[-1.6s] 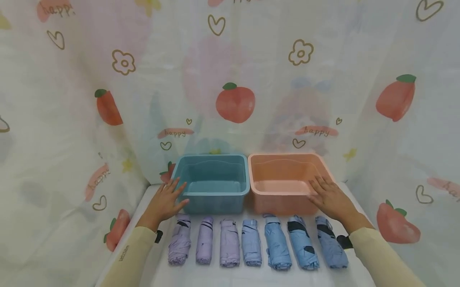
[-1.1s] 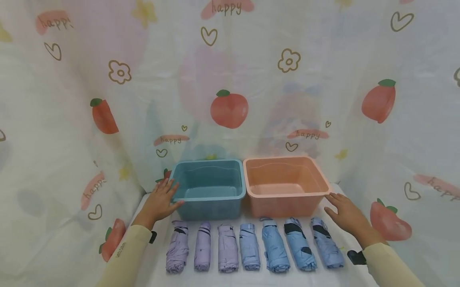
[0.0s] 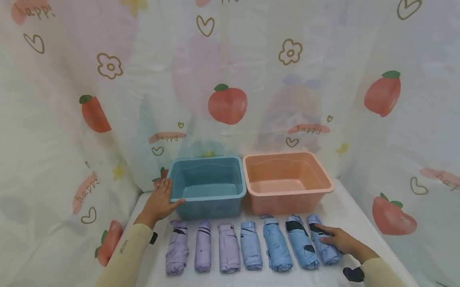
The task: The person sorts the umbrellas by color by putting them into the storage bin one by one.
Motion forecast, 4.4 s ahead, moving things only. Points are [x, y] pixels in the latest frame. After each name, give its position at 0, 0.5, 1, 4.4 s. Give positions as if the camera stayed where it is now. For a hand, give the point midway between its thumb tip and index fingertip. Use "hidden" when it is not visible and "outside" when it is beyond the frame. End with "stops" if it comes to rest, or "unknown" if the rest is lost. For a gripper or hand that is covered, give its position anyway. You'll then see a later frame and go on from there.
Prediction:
gray-blue folded umbrella with black patches: [323, 240] [328, 238] [324, 206] [258, 187]
right hand: [323, 231] [327, 229] [325, 201] unknown

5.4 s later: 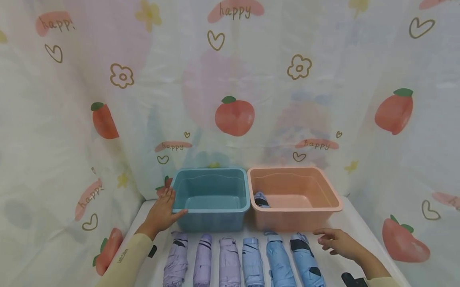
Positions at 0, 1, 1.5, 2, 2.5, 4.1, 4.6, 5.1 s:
blue folded umbrella with black patches: [307, 261] [306, 262] [319, 248] [318, 209] [300, 185] hidden hidden [275, 200]
right hand: [321, 235] [308, 250] [323, 235] [321, 199] [301, 178] unknown

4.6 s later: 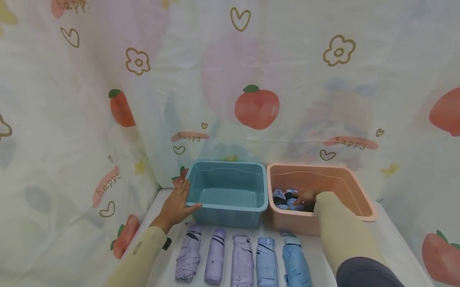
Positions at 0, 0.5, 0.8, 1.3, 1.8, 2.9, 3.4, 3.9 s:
sky-blue folded umbrella: [296, 264] [296, 264] [296, 264] [296, 264] [296, 264] [291, 268] [305, 272] [338, 255]

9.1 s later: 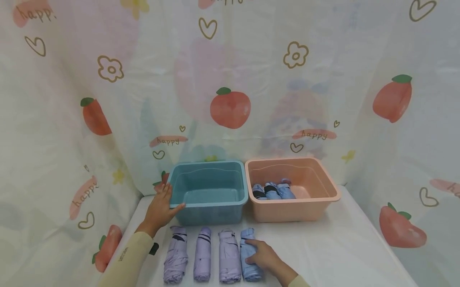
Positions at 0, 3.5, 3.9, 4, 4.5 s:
small light-blue folded umbrella: [249, 254] hidden [299, 191] stops

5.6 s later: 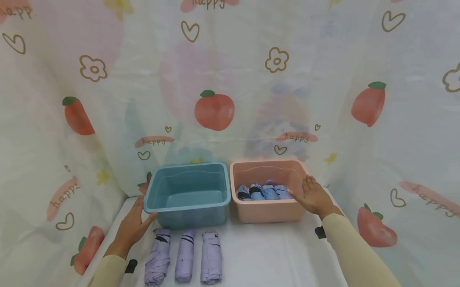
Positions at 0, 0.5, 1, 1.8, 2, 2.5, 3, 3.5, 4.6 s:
lavender folded umbrella with black band: [158, 258] [158, 258] [158, 258] [163, 256] [162, 256] [155, 244] [175, 208] [188, 185] [204, 197]
left hand: [159, 203] [158, 203] [163, 225] [177, 245] [175, 246] [172, 241] [189, 207] [204, 185] [214, 196]

